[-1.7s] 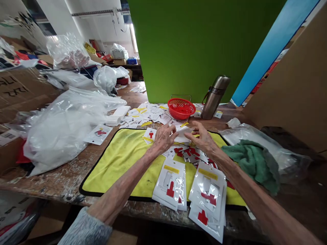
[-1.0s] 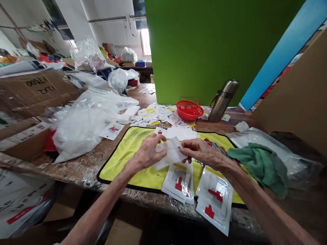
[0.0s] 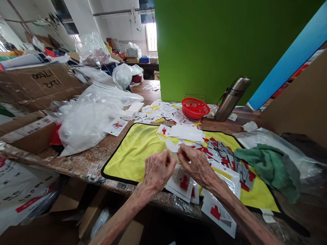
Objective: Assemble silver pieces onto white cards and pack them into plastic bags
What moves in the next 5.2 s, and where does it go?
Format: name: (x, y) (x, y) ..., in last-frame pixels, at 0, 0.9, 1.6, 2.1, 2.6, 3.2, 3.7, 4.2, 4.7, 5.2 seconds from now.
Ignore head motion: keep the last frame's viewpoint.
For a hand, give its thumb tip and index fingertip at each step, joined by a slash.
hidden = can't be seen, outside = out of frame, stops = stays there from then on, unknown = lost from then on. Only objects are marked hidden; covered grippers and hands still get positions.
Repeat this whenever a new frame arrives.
small white plastic bag: (173, 149) (170, 162) (143, 127) (143, 129) stops
white printed card: (181, 149) (181, 149) (181, 149) (181, 149) (181, 149) (181, 149) (182, 148) (187, 145) (176, 137) (165, 153)
white card with yellow stripe: (164, 131) (164, 131) (164, 131) (163, 130) (161, 124) (159, 126) stops
left hand: (170, 159)/(170, 167) (174, 158)/(164, 146) (143, 116)/(149, 122) (138, 120)/(148, 122) (138, 120)/(147, 122) (136, 119)/(147, 121) (136, 119)/(147, 122) (137, 120)/(148, 121) (137, 119)/(148, 122) (133, 120)/(145, 121)
right hand: (179, 156)/(177, 158) (176, 158)/(175, 160) (168, 131)/(167, 132) (162, 131)/(164, 128) (162, 118)/(166, 120) (169, 124)/(173, 127) (185, 152)/(177, 146) (185, 151)/(185, 148) (177, 138)/(181, 141) (161, 133)/(161, 135)

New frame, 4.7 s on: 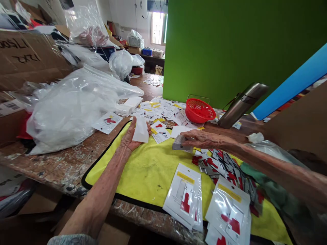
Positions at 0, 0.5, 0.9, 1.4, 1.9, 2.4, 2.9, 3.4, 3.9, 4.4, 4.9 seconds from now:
small white plastic bag: (141, 129) (138, 128) (139, 129) (140, 129) (139, 128) (140, 129) (140, 128) (140, 128) (139, 129) (165, 136) (185, 167)
white printed card: (179, 142) (164, 159) (164, 159) (164, 159) (164, 159) (161, 160) (162, 157) (165, 154) (165, 154) (200, 137) (204, 163)
silver piece with red tab: hidden hidden hidden hidden (164, 159) (164, 164) (162, 161) (166, 154) (167, 153) (208, 137) (215, 161)
left hand: (135, 116)/(147, 120) (130, 116)/(144, 119) (131, 117)/(143, 120) (132, 116)/(144, 120) (132, 116)/(144, 120) (132, 116)/(144, 121) (132, 115)/(144, 121) (132, 115)/(144, 120) (131, 116)/(144, 120) (172, 146)/(166, 134) (194, 187)/(190, 156)
right hand: (182, 144)/(185, 148) (162, 136)/(161, 138) (154, 130)/(159, 127) (158, 125)/(157, 128) (165, 160)/(168, 162) (165, 166)/(168, 166) (167, 161)/(167, 157) (167, 157)/(166, 151) (167, 157)/(170, 156) (201, 143)/(200, 142) (215, 170)/(211, 166)

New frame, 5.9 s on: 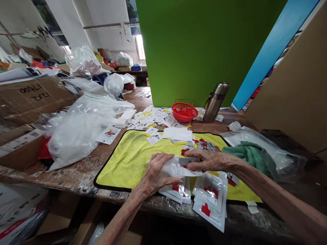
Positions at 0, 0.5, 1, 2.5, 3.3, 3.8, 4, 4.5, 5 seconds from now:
small white plastic bag: (171, 168) (172, 168) (171, 162) (163, 172) outside outside outside (213, 195) (207, 191)
silver piece with red tab: (188, 162) (185, 162) hidden (161, 175) outside outside outside hidden hidden
small stack of packed bags: (177, 191) (177, 191) (177, 191) (177, 191) (177, 191) (177, 191) (177, 191) (177, 191) (183, 185)
left hand: (182, 183)/(175, 156) (181, 181)/(177, 158) (179, 173)/(173, 151) (169, 165)/(167, 155) outside outside outside (177, 175)/(169, 164) (183, 180)/(178, 176)
right hand: (188, 169)/(183, 162) (183, 173)/(183, 170) (172, 154)/(178, 155) (162, 163)/(166, 166) outside outside outside (225, 184)/(230, 191) (219, 185)/(219, 177)

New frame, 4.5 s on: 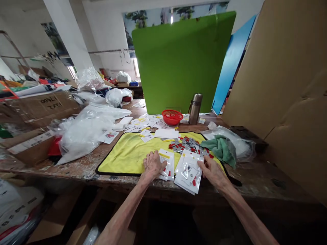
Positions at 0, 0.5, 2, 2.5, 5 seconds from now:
small stack of packed bags: (166, 165) (168, 166) (191, 166) (166, 153) (166, 146)
wide stack of packed bags: (188, 178) (188, 178) (193, 183) (169, 149) (170, 145)
left hand: (164, 161)/(158, 154) (169, 164)/(165, 162) (197, 166)/(190, 154) (168, 158)/(164, 147) (162, 154)/(164, 147)
right hand: (197, 162)/(202, 166) (196, 166)/(197, 161) (201, 166)/(203, 161) (168, 161)/(171, 159) (166, 161)/(166, 160)

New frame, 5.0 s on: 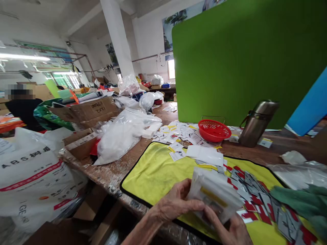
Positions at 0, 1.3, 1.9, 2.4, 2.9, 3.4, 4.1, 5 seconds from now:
small stack of packed bags: (214, 197) (141, 151) stops
green cloth: (306, 208) (306, 208) outside outside (228, 207) outside outside outside
silver piece with red tab: hidden hidden hidden hidden (224, 191) (215, 210) (194, 198) (194, 198)
silver piece with red tab: hidden hidden hidden hidden hidden hidden (220, 179) (196, 183)
left hand: (206, 212)/(206, 190) (147, 146)/(142, 141) (243, 199)/(240, 191) (240, 191)/(243, 195) (243, 203)/(232, 205) (215, 195)/(210, 201) (220, 179)/(218, 182) (201, 172)/(198, 170)
right hand: (206, 208)/(204, 202) (286, 237)/(271, 225) outside outside (239, 226)/(225, 193) (233, 229)/(232, 230) (256, 240)/(250, 231) (238, 227)/(240, 233)

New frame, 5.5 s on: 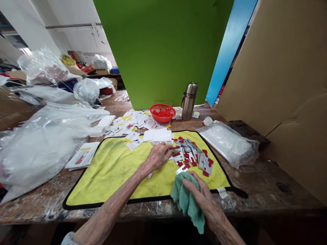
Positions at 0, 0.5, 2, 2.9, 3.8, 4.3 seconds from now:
green cloth: (187, 199) (194, 166) (186, 199) (170, 182) (182, 195) (178, 181)
silver piece with red tab: hidden (167, 145) (140, 168) stops
silver piece with red tab: hidden hidden (168, 154) (167, 164) (149, 173) (149, 173)
silver piece with red tab: hidden hidden hidden hidden (159, 151) (165, 162)
left hand: (171, 151)/(173, 150) (166, 141)/(164, 147) (168, 158)/(169, 156) (170, 158)/(167, 163) (161, 151)/(160, 151) (168, 155)/(164, 160)
right hand: (184, 179)/(184, 176) (189, 157)/(190, 153) (179, 179)/(180, 177) (166, 168)/(168, 162) (178, 178)/(179, 175) (172, 173)/(170, 163)

